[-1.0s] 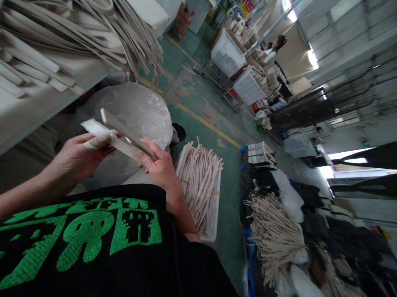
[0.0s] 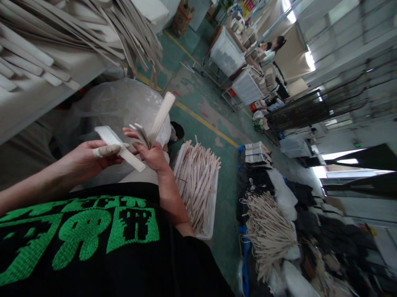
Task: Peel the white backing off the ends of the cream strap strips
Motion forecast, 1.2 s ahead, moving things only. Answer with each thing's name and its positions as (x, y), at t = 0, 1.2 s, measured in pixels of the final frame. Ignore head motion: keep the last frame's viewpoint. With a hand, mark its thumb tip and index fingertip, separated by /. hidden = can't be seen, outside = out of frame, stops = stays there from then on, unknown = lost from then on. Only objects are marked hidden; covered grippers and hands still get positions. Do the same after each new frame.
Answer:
left hand: (123, 148)/(122, 149) (121, 134)/(124, 129)
right hand: (132, 142)/(125, 133) (130, 148)/(132, 152)

